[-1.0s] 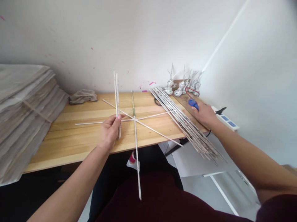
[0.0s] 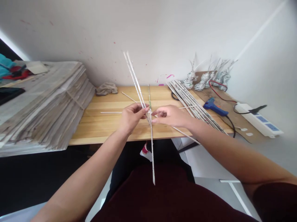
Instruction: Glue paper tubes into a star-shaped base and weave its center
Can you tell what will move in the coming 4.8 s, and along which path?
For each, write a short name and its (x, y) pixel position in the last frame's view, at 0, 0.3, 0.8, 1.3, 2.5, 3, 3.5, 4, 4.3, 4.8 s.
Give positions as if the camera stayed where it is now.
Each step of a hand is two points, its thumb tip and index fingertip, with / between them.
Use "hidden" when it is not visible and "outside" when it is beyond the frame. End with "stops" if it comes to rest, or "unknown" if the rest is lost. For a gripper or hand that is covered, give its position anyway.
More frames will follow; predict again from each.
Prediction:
short rolled paper tube: (138, 88) (161, 77) (169, 77) (168, 78) (162, 80) (164, 99) (166, 100) stops
short rolled paper tube: (136, 88) (121, 86) (117, 98) (119, 99) (121, 103) (122, 104) (121, 103) (122, 102) (121, 107) (122, 117)
left hand: (151, 108)/(149, 106) (145, 105)/(143, 104) (146, 108)/(146, 108) (147, 107)/(147, 107) (148, 109)/(148, 110) (148, 109)/(148, 111) (147, 110)/(148, 111) (147, 110)/(147, 112) (148, 111)/(147, 112) (150, 118)/(153, 117)
right hand: (153, 121)/(153, 116) (148, 112)/(150, 115) (152, 107)/(150, 108) (154, 106)/(152, 107) (152, 110)/(152, 107) (157, 106)/(160, 107) (152, 110)/(152, 111) (153, 111)/(152, 112) stops

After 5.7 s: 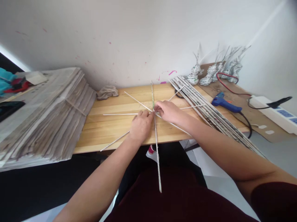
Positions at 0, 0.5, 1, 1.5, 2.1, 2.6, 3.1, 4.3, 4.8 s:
star-shaped paper tube base: (154, 112) (154, 112) (154, 112) (154, 112) (154, 112) (150, 114) (145, 113) stops
short rolled paper tube: (169, 99) (170, 100) (171, 100) (172, 100) (173, 100) (170, 101) (162, 101) stops
short rolled paper tube: (128, 133) (126, 132) (125, 132) (127, 134) (126, 135) (120, 134) (117, 134) (120, 136) (120, 136)
left hand: (150, 119)/(154, 113) (151, 119)/(154, 115) (150, 121)/(153, 116) (149, 123)/(152, 119) (144, 128)/(149, 121) (138, 127)/(144, 119) (125, 129)/(131, 121) (133, 128)/(136, 124) (133, 128)/(135, 125)
right hand: (158, 110)/(155, 109) (159, 111)/(154, 109) (159, 112)/(154, 111) (158, 114)/(156, 117) (159, 115)/(156, 116) (157, 118)/(149, 118) (150, 113)/(143, 113) (146, 117)/(146, 119) (148, 116)/(147, 118)

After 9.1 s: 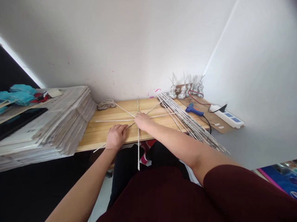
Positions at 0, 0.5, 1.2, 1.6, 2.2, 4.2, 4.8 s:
short rolled paper tube: (116, 136) (116, 136) (116, 136) (116, 136) (116, 136) (121, 132) (117, 134)
left hand: (125, 129)/(127, 126) (125, 129)/(127, 126) (125, 129)/(127, 127) (124, 128)/(126, 126) (123, 128)/(126, 123) (134, 174)/(138, 162) (131, 176)/(133, 171)
right hand: (137, 121)/(137, 123) (137, 121)/(137, 122) (142, 118)/(138, 118) (140, 120)/(139, 122) (142, 121)/(138, 121) (185, 123)/(186, 127) (179, 125)/(181, 125)

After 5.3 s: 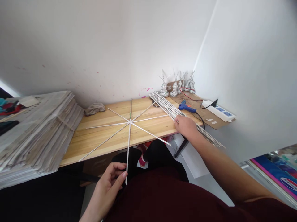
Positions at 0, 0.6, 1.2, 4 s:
short rolled paper tube: (144, 111) (145, 115) stops
short rolled paper tube: (105, 141) (103, 142) (100, 137) (97, 137)
left hand: (127, 171)/(126, 169) (119, 172)/(121, 167) (104, 173)/(105, 165) (97, 162)/(101, 162)
right hand: (176, 122)/(177, 121) (177, 121)/(177, 121) (178, 120)/(179, 120) (174, 128)/(175, 134)

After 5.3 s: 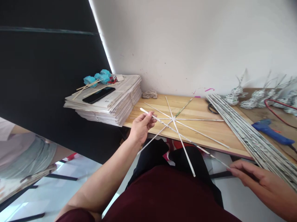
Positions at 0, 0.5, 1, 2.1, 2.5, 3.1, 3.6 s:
long rolled paper tube: (188, 140) (190, 144) (188, 150) (189, 154) (187, 153) (187, 154) (198, 166)
left hand: (152, 113)/(153, 113) (158, 120)/(159, 120) (162, 124)/(166, 128) (167, 131)/(167, 132) (166, 131)/(166, 132) (163, 131)/(162, 130) (166, 134)/(164, 133)
right hand: (230, 171)/(229, 171) (222, 173)/(220, 168) (212, 174)/(210, 179) (212, 180)/(210, 186) (210, 176)/(209, 184) (204, 172)/(202, 175) (222, 159)/(224, 170)

